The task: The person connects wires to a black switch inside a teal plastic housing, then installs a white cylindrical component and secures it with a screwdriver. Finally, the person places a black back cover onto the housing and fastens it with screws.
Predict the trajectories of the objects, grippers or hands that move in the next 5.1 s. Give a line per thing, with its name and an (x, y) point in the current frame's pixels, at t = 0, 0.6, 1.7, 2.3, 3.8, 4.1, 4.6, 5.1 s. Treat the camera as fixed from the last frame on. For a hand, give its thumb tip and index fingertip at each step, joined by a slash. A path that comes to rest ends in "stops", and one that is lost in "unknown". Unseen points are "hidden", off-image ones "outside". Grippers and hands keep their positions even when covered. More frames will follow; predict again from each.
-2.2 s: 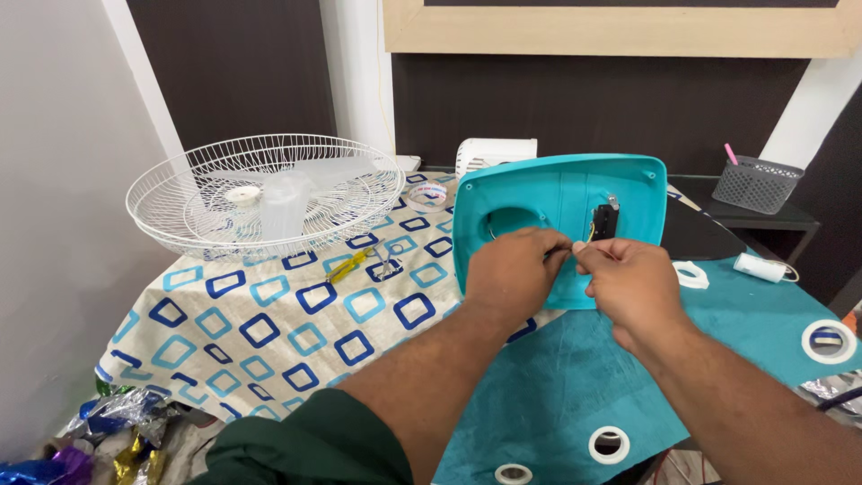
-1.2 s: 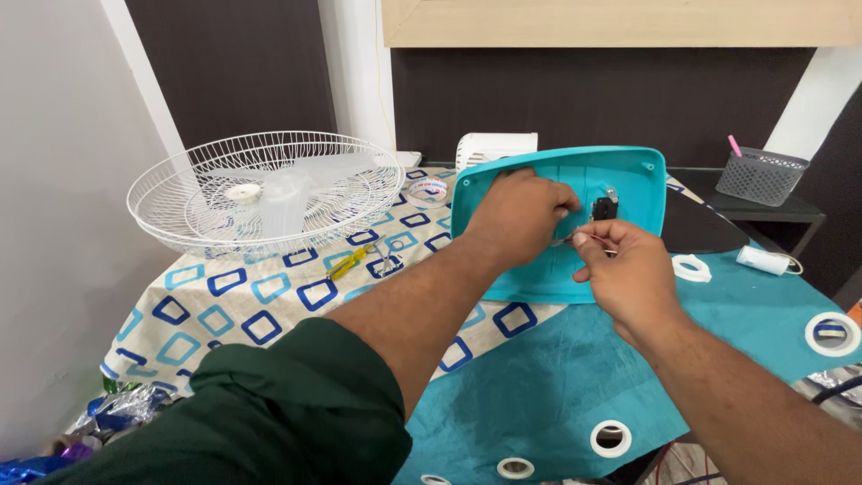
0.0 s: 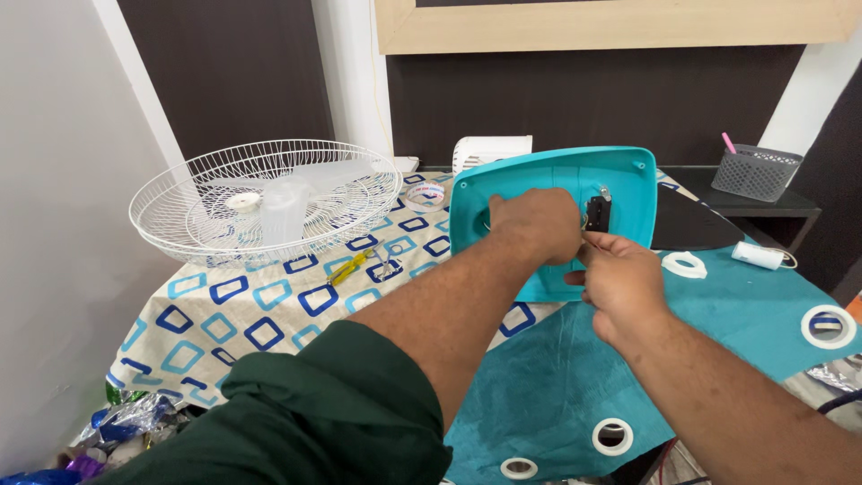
left hand: (562, 249)/(560, 248) (584, 228)/(559, 223) (582, 226)/(556, 220) (585, 234)/(577, 224) (580, 232)/(581, 220) (580, 232)/(580, 223) (583, 232)/(578, 227) (585, 233)/(573, 232)
right hand: (573, 241)/(571, 238) (584, 233)/(614, 233) (587, 231)/(595, 238) (583, 230)/(595, 238) (593, 241)/(591, 233) (589, 234)/(602, 231) (585, 237)/(603, 235) (588, 240)/(597, 239)

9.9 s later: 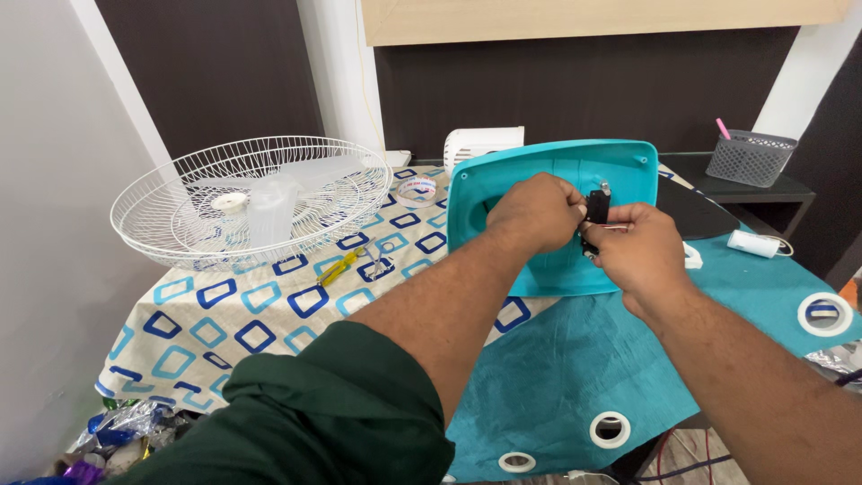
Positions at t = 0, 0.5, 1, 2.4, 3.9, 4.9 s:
bundle of thin coloured wires: (583, 222) (586, 225) (584, 225) (571, 231) (551, 219) (553, 223)
left hand: (583, 210)/(581, 215) (580, 215)/(571, 216) (578, 211)/(575, 215) (552, 241)/(557, 215) (579, 254)/(572, 262) (571, 260)/(567, 264)
right hand: (583, 227)/(594, 221) (582, 230)/(595, 220) (582, 228)/(596, 221) (631, 294)/(632, 267) (656, 347)/(648, 278) (580, 267)/(577, 271)

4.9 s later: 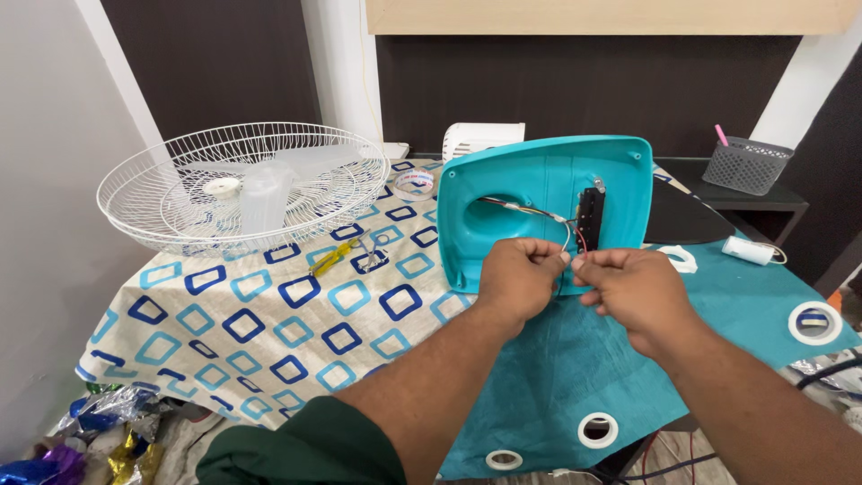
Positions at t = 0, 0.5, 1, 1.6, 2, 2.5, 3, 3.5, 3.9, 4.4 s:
left hand: (568, 256)/(565, 259) (565, 254)/(554, 253) (575, 250)/(566, 272) (576, 252)/(576, 261) (585, 259)/(579, 261) (590, 255)/(581, 253) (594, 259)/(586, 254) (555, 256)/(584, 224) (547, 273)/(580, 237) (542, 278)/(569, 238)
right hand: (577, 263)/(575, 267) (580, 271)/(570, 274) (581, 278)/(576, 286) (600, 267)/(609, 251) (604, 263)/(624, 238) (606, 265)/(595, 272) (604, 255)/(596, 261) (599, 246)/(605, 246) (593, 245)/(594, 245) (584, 244)/(580, 243)

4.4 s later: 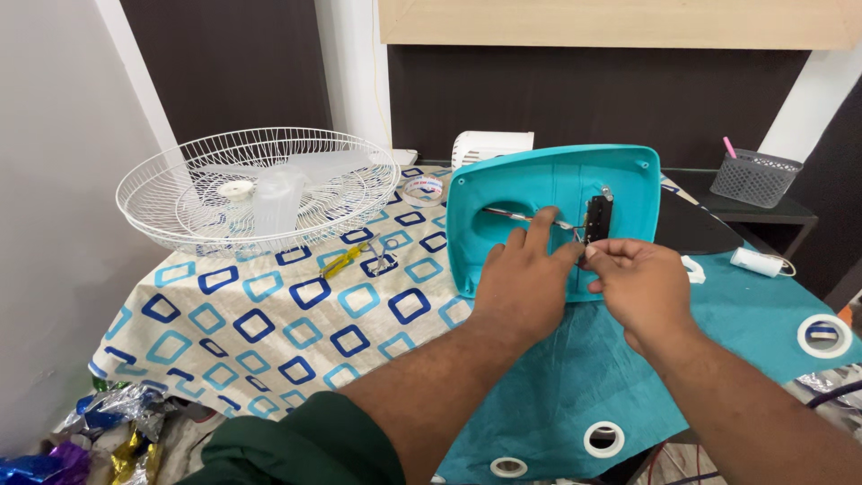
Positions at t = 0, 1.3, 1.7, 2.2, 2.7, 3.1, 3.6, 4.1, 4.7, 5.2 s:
left hand: (549, 284)/(576, 246) (579, 236)/(588, 257) (579, 237)/(581, 256) (578, 234)/(582, 254) (578, 239)/(579, 264) (580, 238)/(582, 263) (577, 238)/(583, 257) stops
right hand: (589, 252)/(586, 252) (584, 250)/(593, 251) (588, 247)/(586, 247) (588, 250)/(586, 244) (588, 251)/(587, 250) (591, 245)/(599, 245) (585, 246)/(613, 237) (585, 244)/(595, 247) (586, 253)/(586, 247) (586, 245)/(607, 246)

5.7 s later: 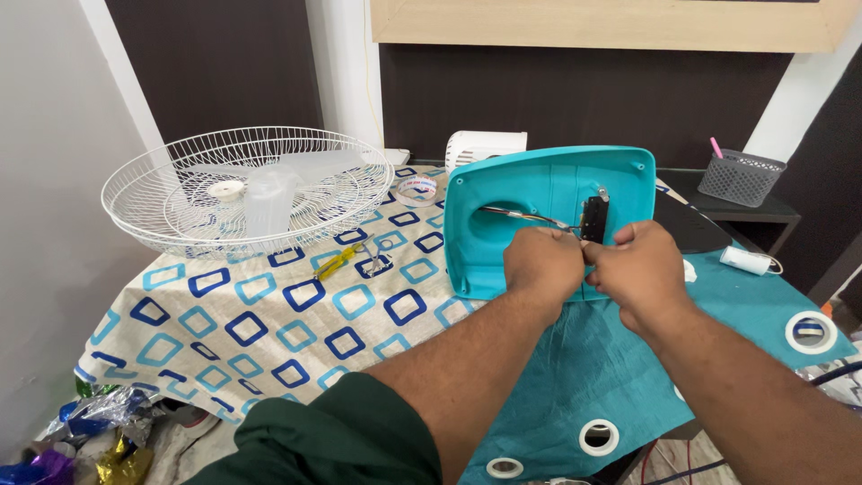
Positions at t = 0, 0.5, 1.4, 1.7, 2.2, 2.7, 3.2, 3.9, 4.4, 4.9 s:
left hand: (573, 240)/(577, 253) (572, 238)/(576, 250) (572, 240)/(578, 256) (572, 239)/(576, 250) (576, 242)/(580, 252) (576, 244)/(579, 242) (577, 243)/(582, 237) (574, 239)/(587, 238) (575, 243)/(581, 231) (578, 245)/(581, 234)
right hand: (582, 247)/(612, 239) (581, 244)/(599, 246) (584, 243)/(589, 245) (585, 247)/(584, 244) (585, 243)/(582, 242) (581, 244)/(597, 245) (582, 244)/(601, 235) (585, 239)/(591, 237) stops

